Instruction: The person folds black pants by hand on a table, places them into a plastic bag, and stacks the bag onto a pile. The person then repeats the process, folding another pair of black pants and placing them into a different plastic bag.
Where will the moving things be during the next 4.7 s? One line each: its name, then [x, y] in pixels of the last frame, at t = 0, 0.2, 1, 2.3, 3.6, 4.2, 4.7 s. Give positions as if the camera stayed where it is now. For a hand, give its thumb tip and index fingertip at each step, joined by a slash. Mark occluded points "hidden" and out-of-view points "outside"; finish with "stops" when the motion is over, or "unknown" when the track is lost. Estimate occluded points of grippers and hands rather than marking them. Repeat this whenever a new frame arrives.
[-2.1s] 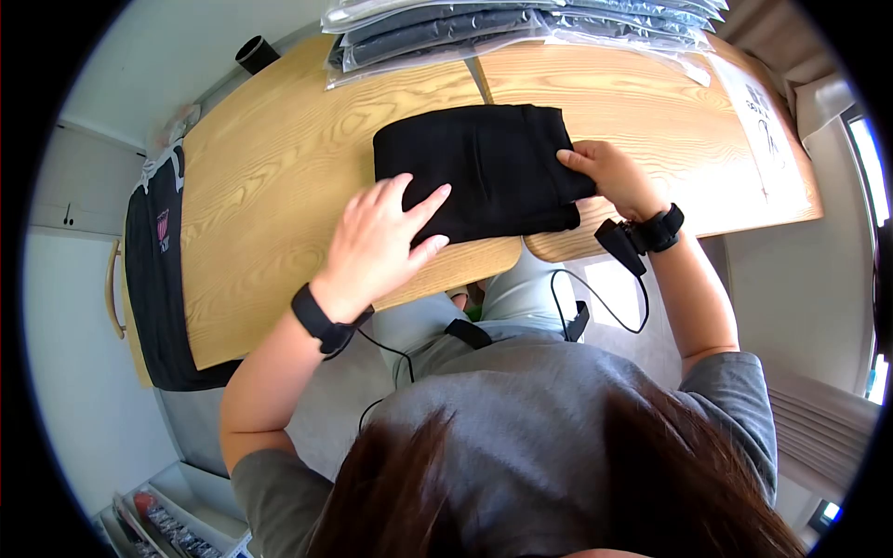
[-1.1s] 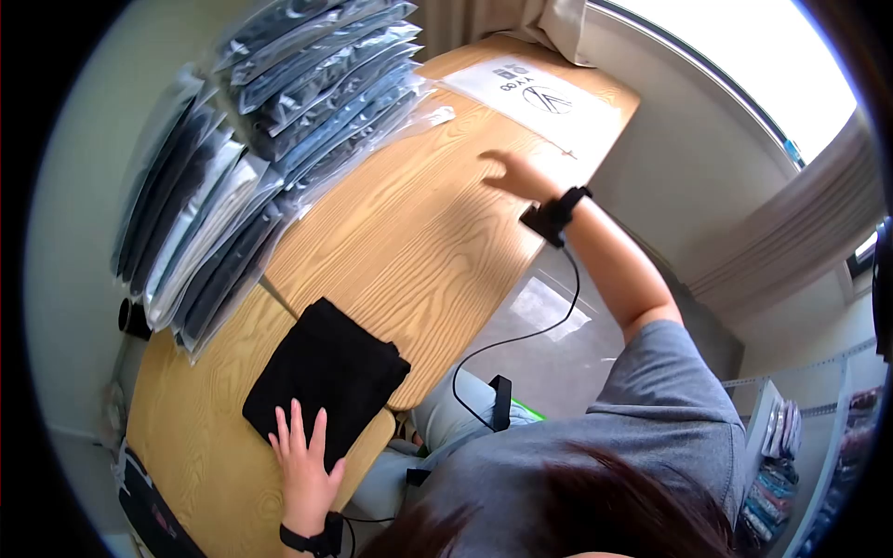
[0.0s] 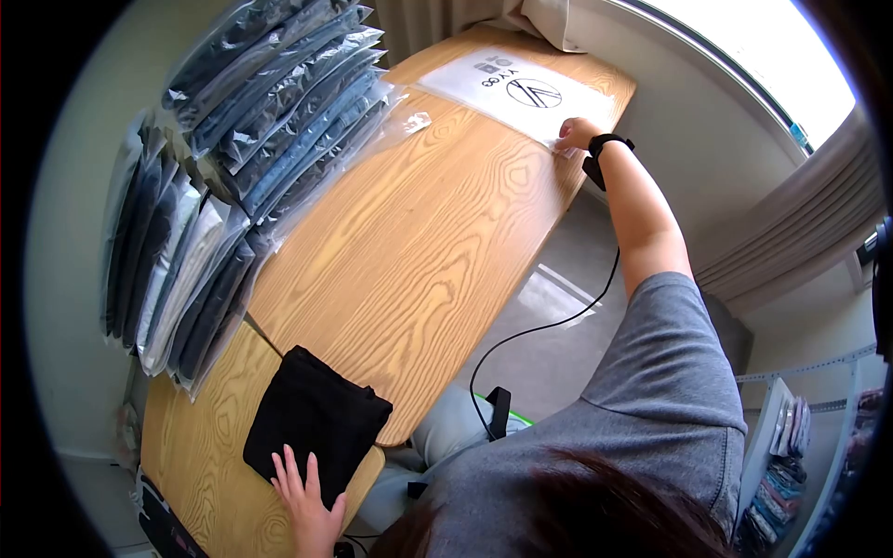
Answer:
folded black pants: [317, 421] [317, 421] [317, 421] [317, 421] [310, 433] [322, 442] [362, 473]
clear plastic bag with logo: [519, 92] [520, 92] [521, 91] [354, 371] [225, 516] stops
left hand: [345, 499]/[308, 450] [346, 498]/[308, 450] [342, 498]/[308, 449] [267, 519]/[251, 460] [238, 555]/[226, 546] [273, 523]/[226, 501] [340, 516]/[285, 477]
right hand: [557, 144]/[560, 133] [558, 132]/[561, 129] [577, 105]/[574, 108] [383, 500]/[367, 504] [327, 434]/[328, 411] [348, 443]/[315, 406] [388, 471]/[351, 448]

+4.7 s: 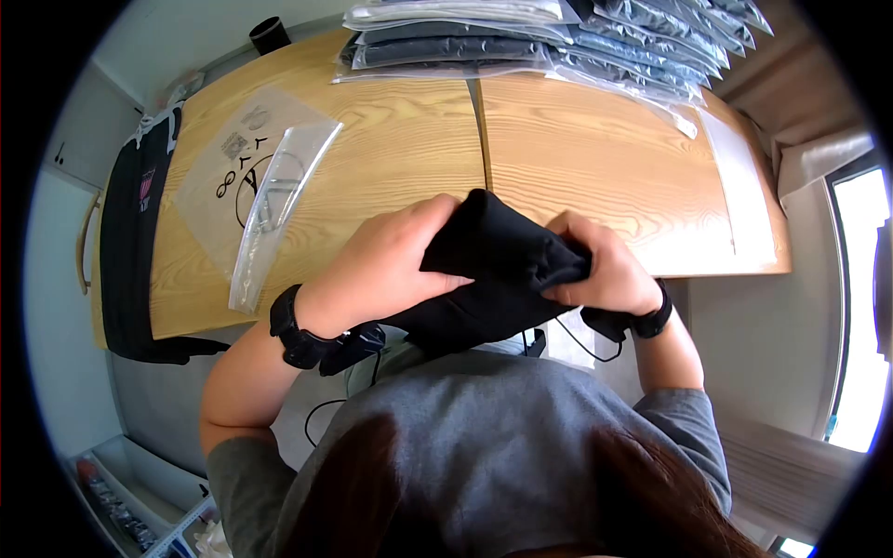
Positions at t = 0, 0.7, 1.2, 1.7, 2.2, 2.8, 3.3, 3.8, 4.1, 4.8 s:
folded black pants: [491, 269] [446, 210] [477, 207] [510, 207] [530, 217] [460, 229] [381, 272] [376, 267] [375, 269] [359, 279]
clear plastic bag with logo: [257, 181] [257, 181] [251, 192] [253, 202] [273, 198] [271, 193] [255, 199] [239, 211] [243, 211] [218, 228]
left hand: [459, 281]/[459, 196] [398, 179]/[381, 150] [228, 223]/[229, 220] [272, 239]/[285, 228] [326, 268]/[314, 255] [294, 278]/[304, 247] [287, 271]/[269, 216] [276, 278]/[265, 227] [261, 283]/[266, 270] [251, 290]/[255, 229]
right hand: [553, 286]/[549, 239] [509, 203]/[475, 188] [532, 214]/[508, 195] [570, 219]/[548, 200] [591, 231]/[569, 210] [513, 237]/[487, 214] [397, 248]/[381, 230] [369, 233]/[358, 247] [370, 235]/[359, 245] [350, 244]/[343, 259]

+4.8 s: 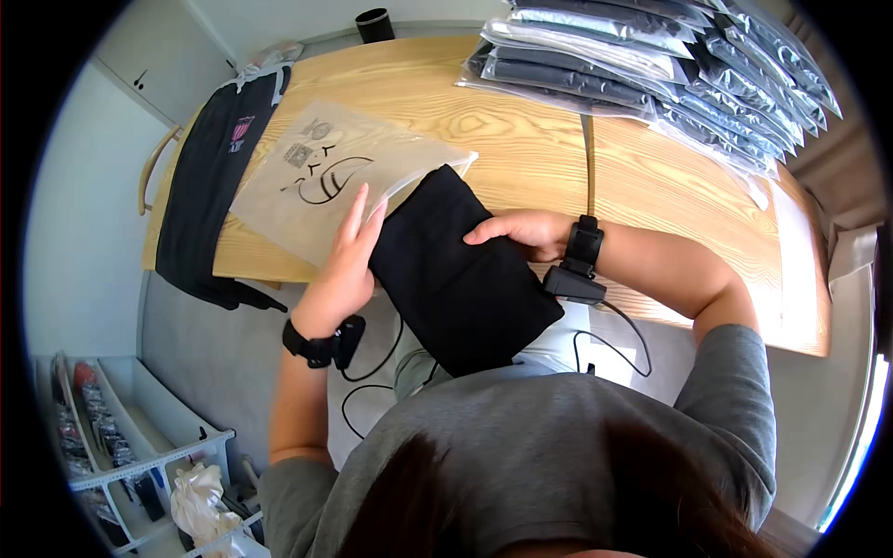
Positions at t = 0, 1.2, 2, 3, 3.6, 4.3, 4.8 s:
folded black pants: [458, 271] [426, 227] [420, 197] [386, 149] [377, 148] [350, 155] [344, 154]
clear plastic bag with logo: [339, 181] [369, 154] [350, 154] [384, 159] [394, 156] [389, 176] [387, 180]
left hand: [353, 251]/[379, 193] [360, 270]/[366, 230] [357, 262]/[367, 224] [409, 275]/[420, 236] [457, 277]/[479, 250] [451, 315]/[478, 296] [443, 323]/[467, 302]
right hand: [468, 235]/[451, 248] [477, 180]/[456, 188] [455, 185]/[448, 197] [420, 150]/[419, 153] [391, 147]/[382, 149] [362, 194]/[355, 179] [349, 191]/[348, 189]

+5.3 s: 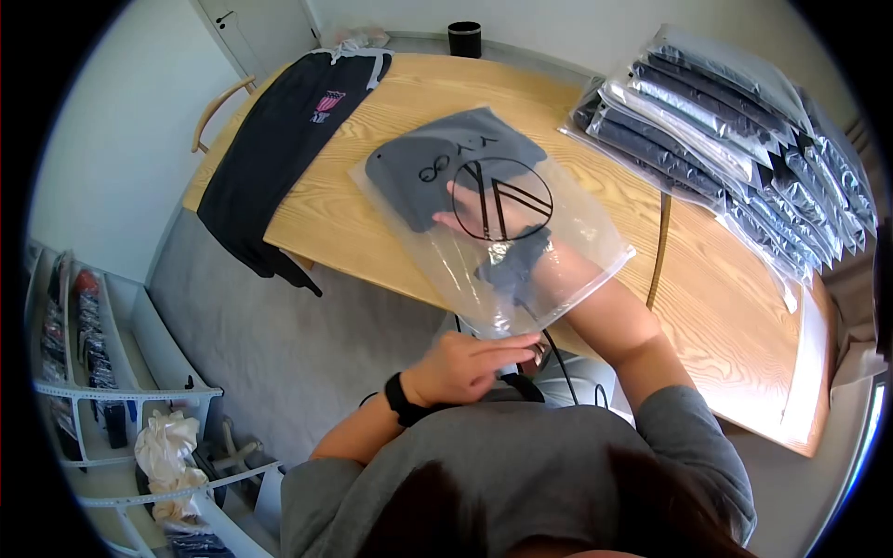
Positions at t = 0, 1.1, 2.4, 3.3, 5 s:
folded black pants: [449, 165] [464, 175] [577, 223] [567, 251] [607, 214]
clear plastic bag with logo: [494, 212] [474, 238] [558, 291] [556, 315] [620, 172]
left hand: [485, 363]/[524, 352] [420, 225]/[411, 231] [485, 239]/[484, 256] [460, 376]/[457, 384] [500, 119]/[513, 139]
right hand: [449, 216]/[454, 205] [540, 207]/[544, 213] [642, 281]/[630, 290] [635, 386]/[626, 392] [674, 259]/[706, 189]

